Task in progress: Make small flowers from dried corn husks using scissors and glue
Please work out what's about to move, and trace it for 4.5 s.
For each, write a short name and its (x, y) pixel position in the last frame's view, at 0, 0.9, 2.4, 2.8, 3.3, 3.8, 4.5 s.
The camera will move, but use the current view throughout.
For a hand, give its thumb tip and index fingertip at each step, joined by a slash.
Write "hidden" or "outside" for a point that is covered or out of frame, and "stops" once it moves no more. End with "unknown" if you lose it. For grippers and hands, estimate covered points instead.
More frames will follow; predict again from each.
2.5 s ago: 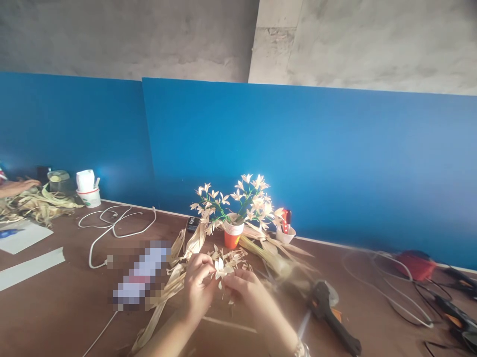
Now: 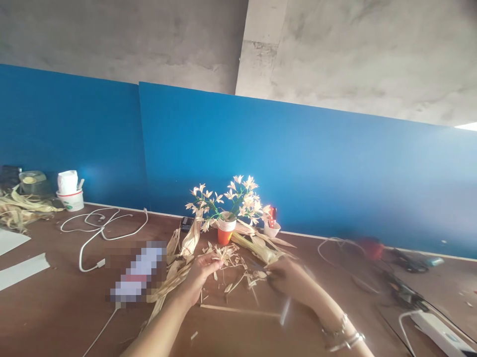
small corn husk flower: (221, 259) (222, 270) (201, 249) (203, 249) (206, 252) (209, 255) (213, 274)
dark-handled scissors: (274, 276) (245, 281) (209, 302) stops
left hand: (223, 261)/(222, 263) (231, 271)/(228, 273) (206, 247)/(201, 252) (207, 250)/(204, 256) (203, 251)/(201, 257) (209, 259)/(207, 265) (205, 249)/(199, 266)
right hand: (276, 280)/(268, 277) (254, 288)/(248, 293) (225, 283)/(219, 286) (236, 266)/(225, 262) (242, 258)/(233, 255) (244, 261)/(238, 264) (263, 255)/(257, 260)

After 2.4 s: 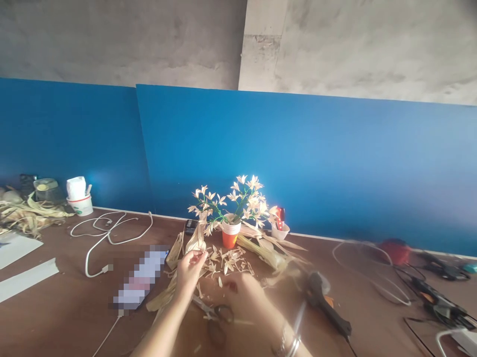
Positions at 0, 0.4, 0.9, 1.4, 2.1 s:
small corn husk flower: (204, 254) (207, 254) (210, 256) (214, 259) (217, 281)
left hand: (209, 252)/(205, 256) (210, 255)/(208, 261) (207, 256)/(205, 262) (213, 263)/(212, 270) (208, 254)/(202, 272)
right hand: (230, 290)/(224, 293) (242, 272)/(230, 266) (248, 263)/(238, 260) (250, 266)/(244, 269) (271, 259)/(265, 265)

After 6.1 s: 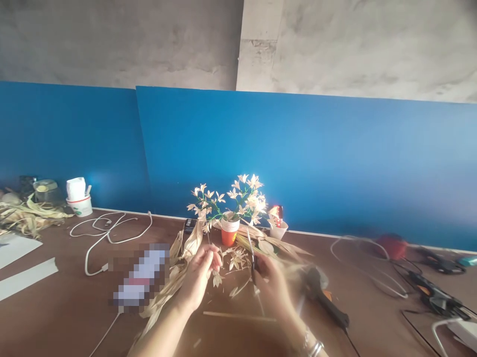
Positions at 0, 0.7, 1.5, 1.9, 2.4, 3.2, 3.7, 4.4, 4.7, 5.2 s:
dark-handled scissors: (253, 262) (252, 265) (264, 260) (244, 289) (242, 287) (239, 286) (238, 287) (236, 287) (235, 283) (243, 285)
thin corn husk strip: (212, 247) (223, 254) (233, 283) (228, 266) (230, 271) (229, 274) (229, 275) (228, 276) (227, 273) (220, 259)
left hand: (214, 251)/(218, 253) (224, 256)/(228, 256) (240, 280)/(235, 288) (229, 265)/(229, 270) (232, 271)/(230, 281) (235, 274)/(230, 279) (234, 274)/(230, 282) (233, 275)/(229, 282) (230, 269)/(227, 278) (221, 258)/(220, 268)
right hand: (256, 271)/(252, 256) (248, 275)/(250, 267) (255, 263)/(258, 259) (235, 297)/(238, 289) (234, 294)/(234, 295) (241, 301)/(239, 305) (240, 302)/(239, 307) (243, 305)/(241, 307) (240, 302)/(238, 297) (248, 300)/(246, 297)

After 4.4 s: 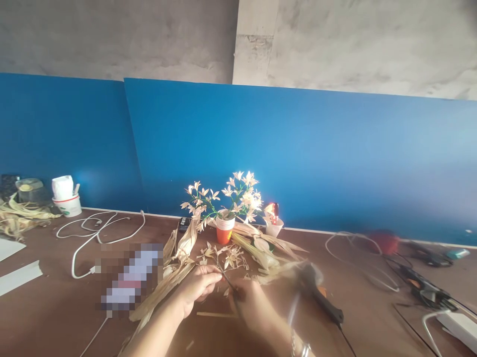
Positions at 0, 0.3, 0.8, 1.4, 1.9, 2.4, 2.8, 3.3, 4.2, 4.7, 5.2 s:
dark-handled scissors: (230, 286) (229, 282) (237, 284) (233, 281) (230, 280) (229, 283) (229, 284) (229, 284) (238, 273) (256, 259) (256, 259)
thin corn husk strip: (221, 275) (220, 272) (213, 258) (218, 262) (224, 274) (222, 276) (224, 278) (223, 277) (226, 278) (227, 285) (228, 283)
left hand: (227, 274)/(223, 281) (224, 268)/(221, 277) (215, 257)/(214, 267) (221, 261)/(220, 271) (229, 276)/(226, 282) (227, 276)/(222, 283) (227, 281)/(220, 288) (224, 278)/(219, 286) (227, 282)/(225, 293) (229, 284)/(230, 292) (230, 279)/(227, 286)
right hand: (237, 304)/(235, 306) (235, 301)/(232, 296) (242, 299)/(240, 296) (233, 298)/(235, 300) (227, 302)/(229, 302) (232, 302)/(237, 308) (236, 305)/(236, 306) (235, 306)/(237, 308) (228, 281)/(231, 288) (247, 262)/(249, 273) (248, 265)/(249, 272)

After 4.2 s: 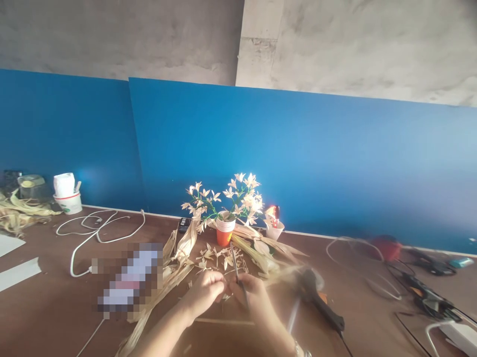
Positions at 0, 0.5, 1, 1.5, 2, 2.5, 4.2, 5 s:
dark-handled scissors: (238, 277) (256, 262) (256, 262) (232, 284) (230, 286) (228, 286) (257, 277) hidden
thin corn husk strip: (225, 282) (226, 288) (227, 286) (221, 271) (223, 278) (223, 282) (223, 264) (217, 260)
left hand: (226, 285)/(224, 297) (228, 287)/(229, 296) (229, 283)/(226, 289) (221, 270)/(219, 275) (226, 279)/(221, 283) (223, 284)/(221, 286) (224, 268)/(228, 265) (217, 262)/(217, 268)
right hand: (227, 284)/(230, 292) (247, 266)/(248, 276) (248, 268)/(248, 276) (233, 304)/(236, 311) (236, 308)/(239, 311) (234, 310)/(237, 314) (262, 291)/(261, 281) (233, 261)/(229, 263)

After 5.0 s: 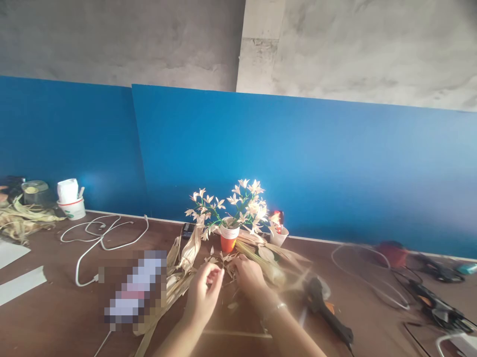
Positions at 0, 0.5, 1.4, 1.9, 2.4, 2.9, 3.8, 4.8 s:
small corn husk flower: hidden (214, 286) (217, 265) stops
left hand: (223, 272)/(222, 278) (202, 281)/(217, 269) (211, 262)/(216, 257) (219, 269)/(224, 262) (211, 262)/(212, 264) (221, 266)/(222, 266) (221, 267)/(216, 261) (214, 264)/(214, 264)
right hand: (237, 269)/(233, 270) (241, 261)/(245, 266) (223, 267)/(226, 271) (222, 264)/(222, 274) (220, 268)/(224, 279) (217, 268)/(220, 279) (220, 270)/(222, 277) (223, 269)/(225, 278)

